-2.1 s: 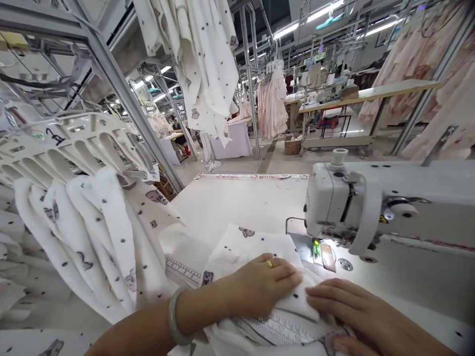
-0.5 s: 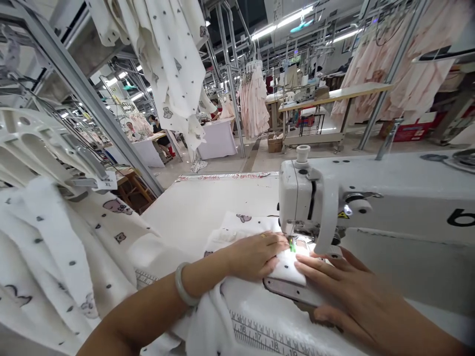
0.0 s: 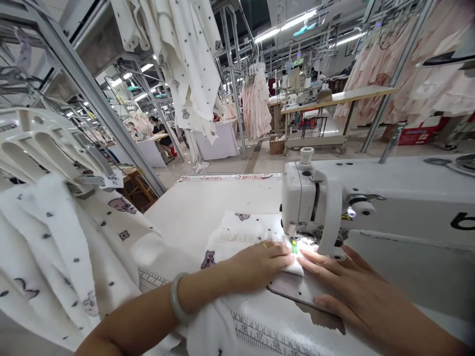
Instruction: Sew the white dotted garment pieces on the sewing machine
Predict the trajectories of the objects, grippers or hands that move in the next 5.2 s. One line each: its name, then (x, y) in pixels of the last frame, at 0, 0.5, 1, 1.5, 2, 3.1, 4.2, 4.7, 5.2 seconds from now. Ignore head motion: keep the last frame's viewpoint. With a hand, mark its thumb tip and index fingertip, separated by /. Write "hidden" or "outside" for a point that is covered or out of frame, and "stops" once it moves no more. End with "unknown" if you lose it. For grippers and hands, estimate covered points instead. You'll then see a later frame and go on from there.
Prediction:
white dotted garment piece with ruffled pocket: (237, 241) (237, 240) (234, 238) (233, 238) (228, 274) (253, 313) (253, 305) stops
left hand: (281, 268)/(297, 267) (281, 270)/(295, 273) (280, 255)/(293, 253) (273, 248)/(292, 250) (271, 242)/(279, 233) (290, 261)/(284, 247) (280, 266)/(295, 261) (276, 265)/(294, 260) (287, 272)/(296, 269)
right hand: (310, 296)/(292, 258) (307, 301)/(288, 268) (310, 290)/(295, 261) (312, 289)/(298, 260) (309, 292)/(295, 274) (303, 296)/(300, 264) (303, 287)/(289, 264) (304, 289)/(289, 260) (311, 291)/(295, 272)

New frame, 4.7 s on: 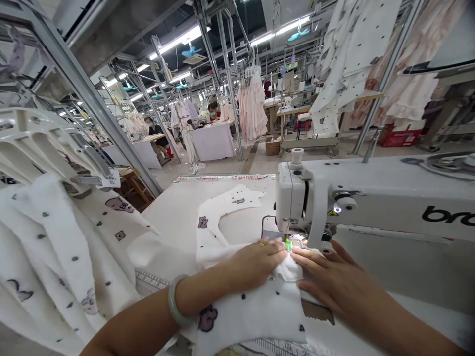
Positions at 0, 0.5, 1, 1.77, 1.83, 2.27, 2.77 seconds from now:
white dotted garment piece with ruffled pocket: (251, 299) (252, 298) (250, 292) (253, 282) (252, 282) (253, 283) (227, 263)
left hand: (271, 261)/(288, 256) (281, 267)/(290, 265) (279, 262)/(288, 260) (272, 250)/(285, 247) (272, 249)/(285, 247) (268, 245)/(281, 238) (191, 254)/(181, 270)
right hand: (297, 283)/(283, 256) (303, 284)/(289, 267) (303, 282)/(288, 259) (306, 275)/(294, 260) (306, 275)/(294, 259) (306, 274)/(294, 258) (294, 309)/(275, 276)

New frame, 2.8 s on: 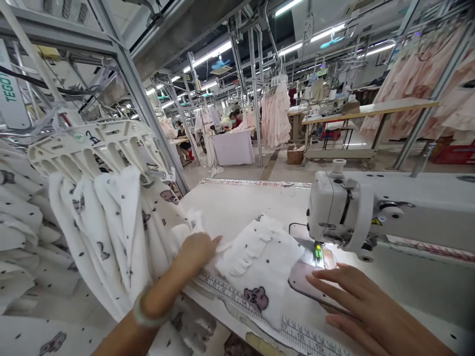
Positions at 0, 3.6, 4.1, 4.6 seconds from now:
white dotted garment piece with ruffled pocket: (252, 262) (230, 211) stops
large white dotted garment panel: (134, 232) (235, 302) (240, 281) (252, 292)
left hand: (221, 248)/(210, 261) (281, 294)/(299, 253) (269, 188)/(261, 201) (303, 255)/(303, 248)
right hand: (327, 314)/(307, 278) (285, 275)/(289, 258) unknown

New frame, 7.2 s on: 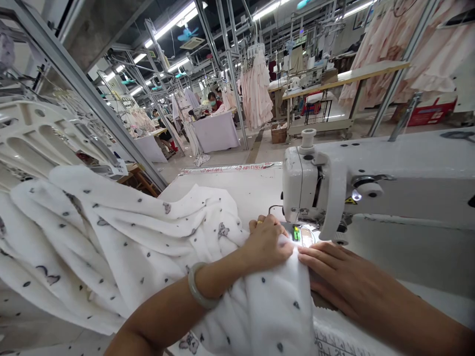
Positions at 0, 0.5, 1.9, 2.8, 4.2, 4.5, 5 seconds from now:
large white dotted garment panel: (234, 292) (236, 288) (202, 269) (224, 286) (207, 260) stops
left hand: (290, 245)/(287, 242) (286, 237)/(283, 240) (292, 280)/(298, 279) (294, 252)/(300, 249) (287, 257)/(289, 263) (294, 264)/(286, 272) (287, 278)/(301, 272)
right hand: (306, 280)/(290, 255) (309, 270)/(294, 253) outside/(297, 346) (321, 288)/(297, 283) (309, 282)/(288, 264) (321, 301)/(305, 293) (319, 282)/(310, 281)

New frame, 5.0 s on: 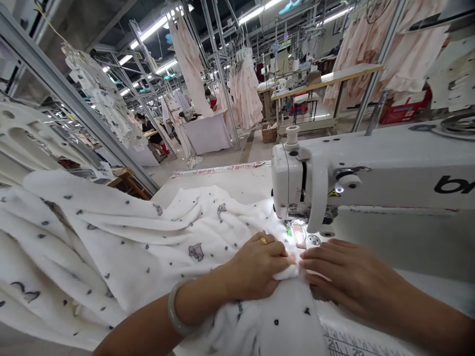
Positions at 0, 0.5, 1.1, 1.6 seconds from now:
large white dotted garment panel: (202, 262) (201, 260) (201, 248) (224, 287)
left hand: (281, 274)/(293, 266) (295, 276)/(296, 275) (277, 252)/(294, 251) (291, 238)/(285, 247)
right hand: (310, 274)/(302, 274) (306, 276)/(312, 285) (309, 261)/(299, 260) (307, 290)/(288, 286)

